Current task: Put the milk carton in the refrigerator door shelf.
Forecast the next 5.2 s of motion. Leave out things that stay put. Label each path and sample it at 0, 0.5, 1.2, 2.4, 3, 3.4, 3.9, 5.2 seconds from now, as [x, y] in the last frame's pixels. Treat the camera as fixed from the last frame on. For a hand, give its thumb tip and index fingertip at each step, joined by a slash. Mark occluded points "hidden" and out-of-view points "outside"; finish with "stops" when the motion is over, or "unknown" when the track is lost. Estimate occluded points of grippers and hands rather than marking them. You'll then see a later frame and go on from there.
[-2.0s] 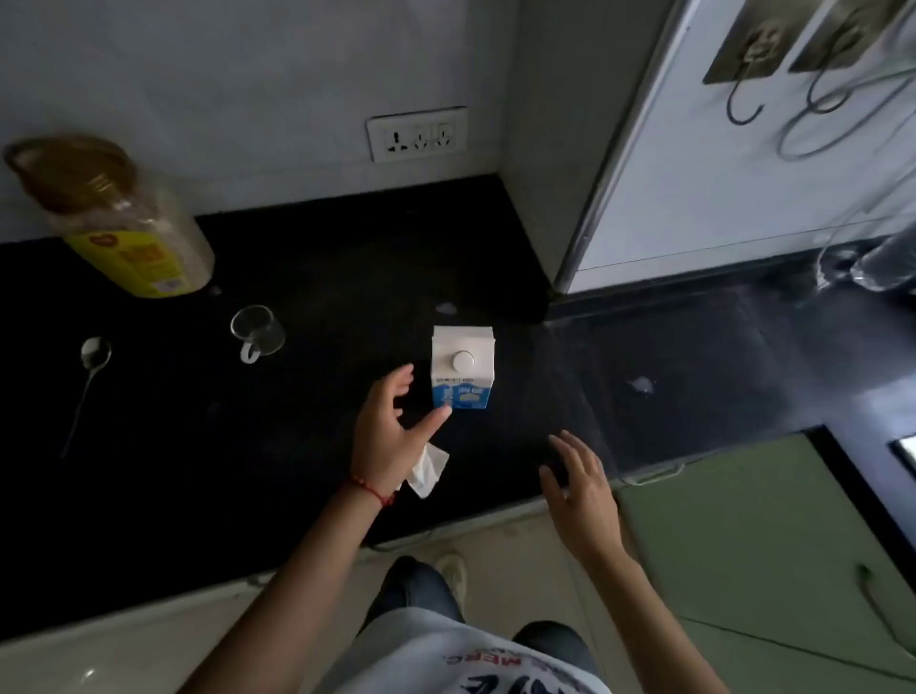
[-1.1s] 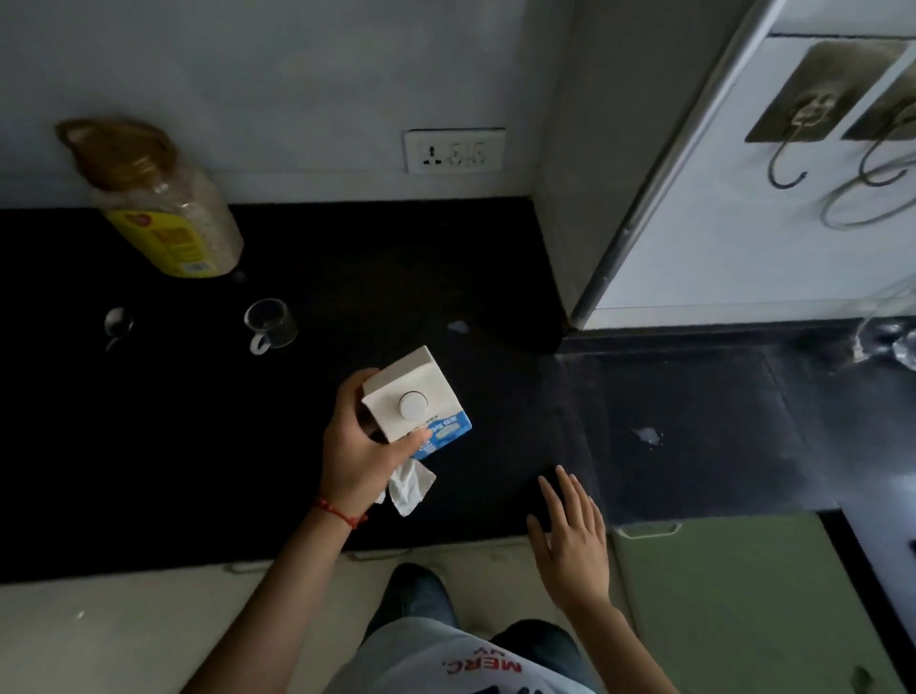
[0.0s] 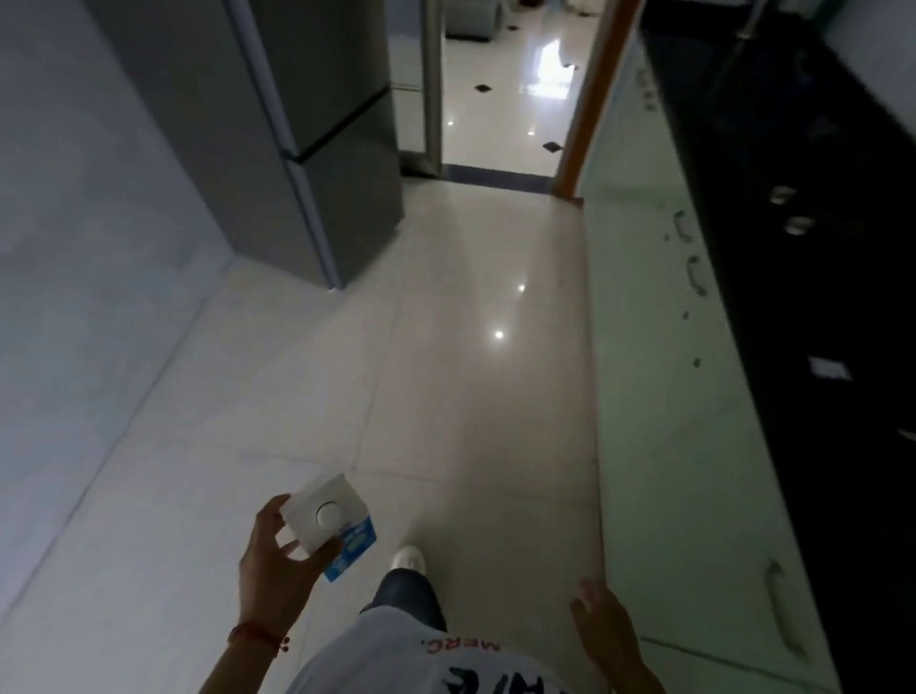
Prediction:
white and blue milk carton: [332, 527] [272, 348] [181, 212] [168, 54] [173, 14] outside outside outside
grey upper refrigerator door: [322, 64] [322, 64] [322, 64] outside outside outside outside outside
left hand: [341, 542]/[300, 497] [278, 365]/[243, 338] [190, 223]/[152, 210] [177, 75]/[152, 56] [194, 57]/[161, 2] [242, 18]/outside outside outside
right hand: [571, 595]/[578, 578] [472, 422]/[479, 415] [348, 218]/[351, 220] outside outside outside outside outside

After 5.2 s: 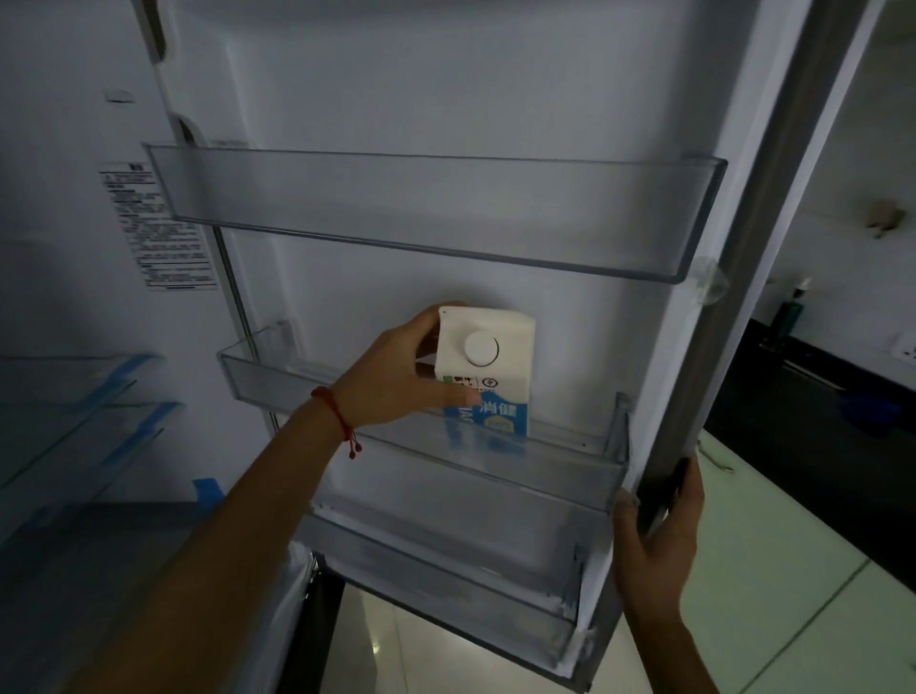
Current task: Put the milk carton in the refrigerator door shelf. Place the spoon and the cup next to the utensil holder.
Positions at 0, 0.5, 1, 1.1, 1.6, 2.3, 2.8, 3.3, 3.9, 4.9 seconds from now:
white and blue milk carton: [485, 378] [501, 416] [501, 416] [501, 416] [501, 416] hidden hidden hidden hidden hidden
grey upper refrigerator door: [487, 293] [483, 300] [491, 337] [478, 358] [265, 631] hidden hidden hidden hidden hidden
left hand: [474, 396]/[479, 313] [498, 424]/[470, 384] [510, 546]/[482, 482] [472, 583]/[448, 504] unknown
right hand: [620, 489]/[684, 446] [617, 494]/[688, 448] [665, 578]/[688, 515] [673, 593]/[705, 524] outside outside outside unknown

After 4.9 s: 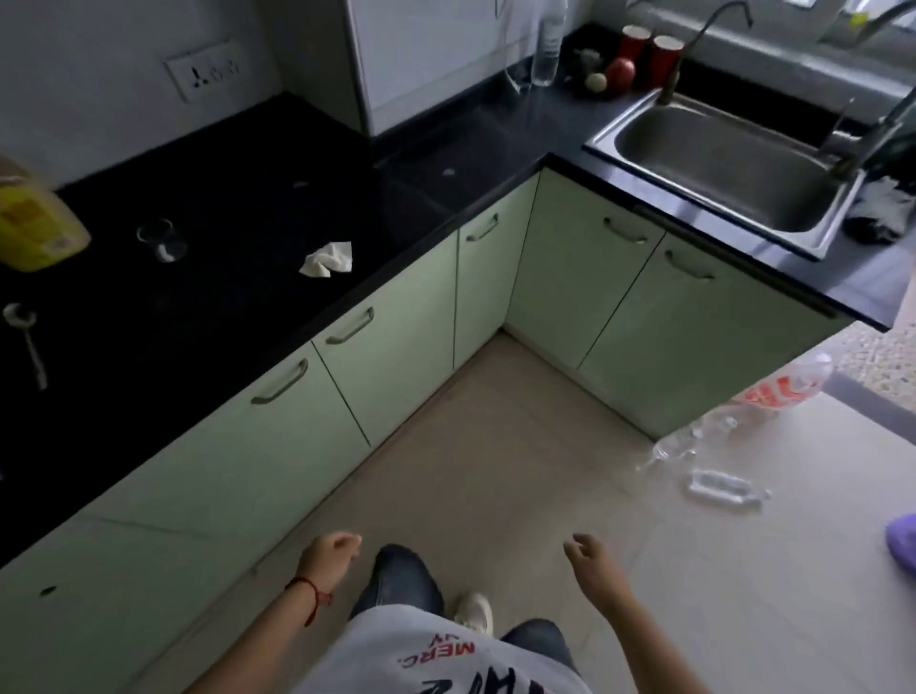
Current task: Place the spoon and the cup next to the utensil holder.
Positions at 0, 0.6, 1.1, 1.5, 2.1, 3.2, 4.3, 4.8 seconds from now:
long metal spoon: [29, 341] [29, 341] [29, 341] [29, 341] [29, 341] [32, 326] [202, 488] outside
small clear glass cup: [162, 240] [162, 240] [162, 240] [162, 240] [156, 233] [202, 262] [176, 348] [147, 621]
left hand: [357, 543]/[359, 555] [345, 403]/[352, 404] [322, 415]/[334, 420] [254, 393]/[256, 392] [105, 361]/[93, 342] [32, 310]/[14, 306] [118, 500]/[114, 485] outside
right hand: [563, 545]/[571, 540] [495, 371]/[500, 373] [419, 314]/[417, 317] [299, 264]/[286, 269] [129, 236]/[136, 202] [180, 263]/[175, 234] [175, 352]/[146, 343] [154, 641]/[84, 660]

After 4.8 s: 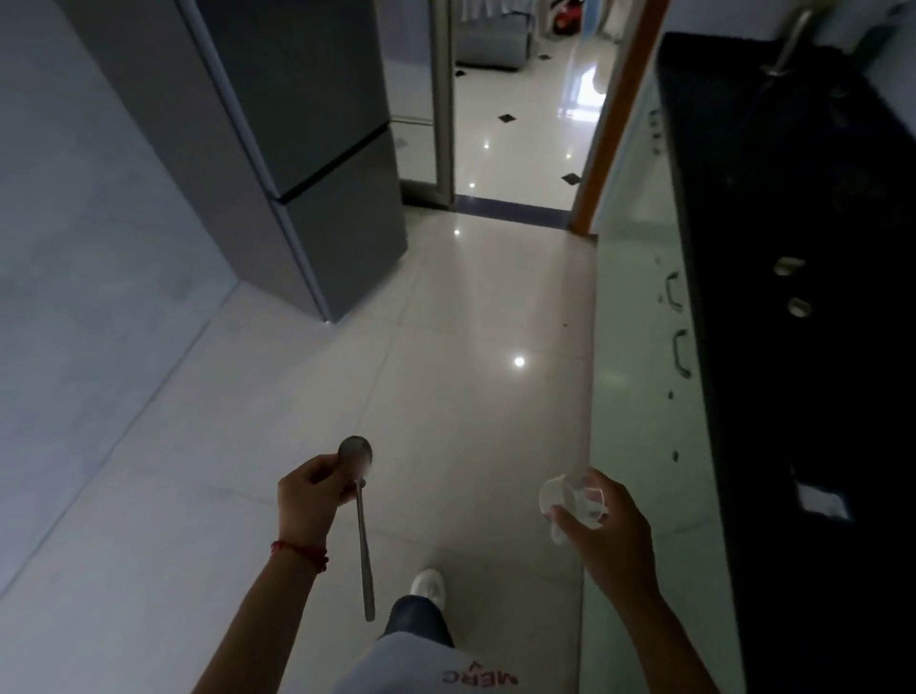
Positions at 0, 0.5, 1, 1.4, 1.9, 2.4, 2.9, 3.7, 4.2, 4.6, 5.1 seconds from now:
long metal spoon: [362, 522] [393, 340] [418, 217] [421, 155] [489, 87] [536, 57] [611, 23] outside outside outside [823, 2]
small clear glass cup: [572, 504] [544, 356] [543, 212] [537, 154] [572, 119] [613, 65] [654, 48] [747, 43] stops
left hand: [359, 460]/[361, 463] [395, 293]/[395, 287] [418, 177]/[421, 170] [427, 121]/[428, 118] [499, 61]/[501, 54] [547, 33]/[549, 29] [631, 3]/outside outside outside outside [753, 9]/[755, 18]
right hand: [549, 504]/[581, 468] [525, 358]/[554, 337] [530, 213]/[551, 198] [525, 155]/[544, 146] [561, 118]/[580, 113] [604, 62]/[625, 60] [648, 44]/[672, 45] [738, 41]/[766, 42] stops

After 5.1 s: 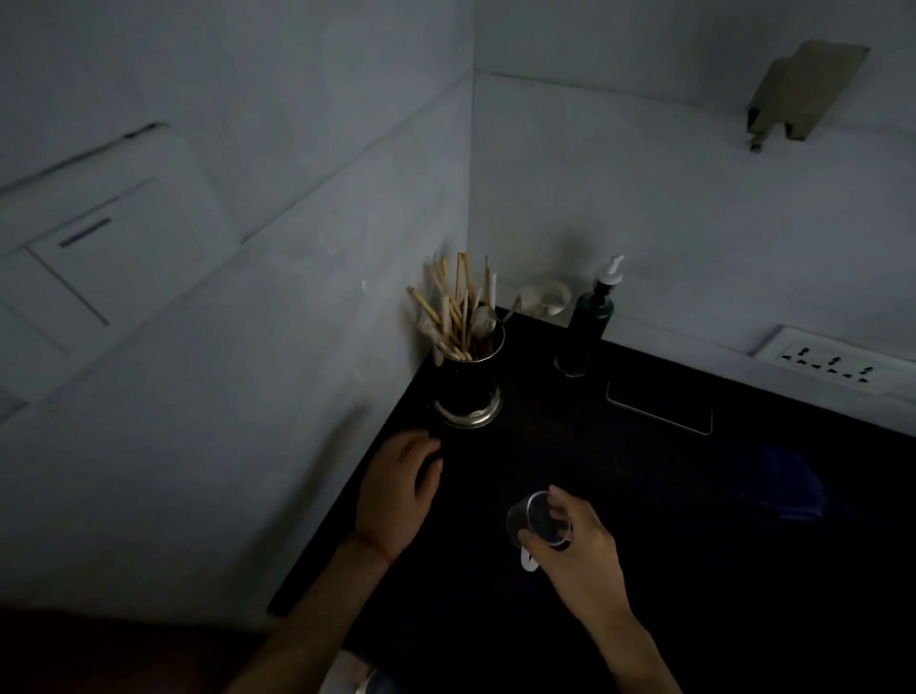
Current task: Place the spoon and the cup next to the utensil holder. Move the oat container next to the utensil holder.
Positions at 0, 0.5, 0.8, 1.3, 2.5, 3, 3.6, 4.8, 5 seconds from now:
small clear glass cup: [540, 524] [443, 442] [426, 438] stops
left hand: [436, 457]/[435, 445] [417, 581]/[411, 553] [417, 582]/[412, 555] [423, 584]/[419, 542] outside outside unknown
right hand: [519, 533]/[544, 484] [425, 452]/[443, 407] [410, 451]/[429, 409] [485, 495]/[509, 468] unknown

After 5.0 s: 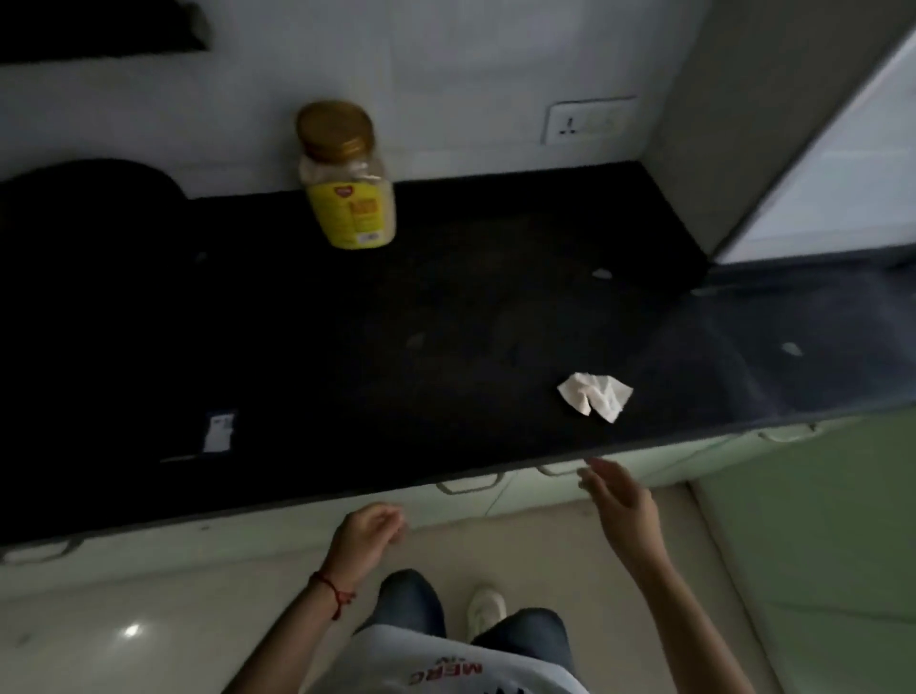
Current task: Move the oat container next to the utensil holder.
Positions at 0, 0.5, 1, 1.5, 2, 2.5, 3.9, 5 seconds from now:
oat jar with gold lid and yellow label: [346, 179] [346, 179] [346, 179] [351, 174] [374, 194] [382, 267] outside outside
left hand: [410, 512]/[409, 519] [341, 339]/[346, 329] [345, 208]/[306, 192] [349, 191]/[333, 178] [363, 188]/[348, 181] [379, 267]/[335, 247] outside outside
right hand: [584, 473]/[579, 463] [459, 302]/[457, 293] [384, 201]/[410, 173] [359, 203]/[381, 168] [380, 205]/[407, 184] [401, 264]/[408, 226] outside outside

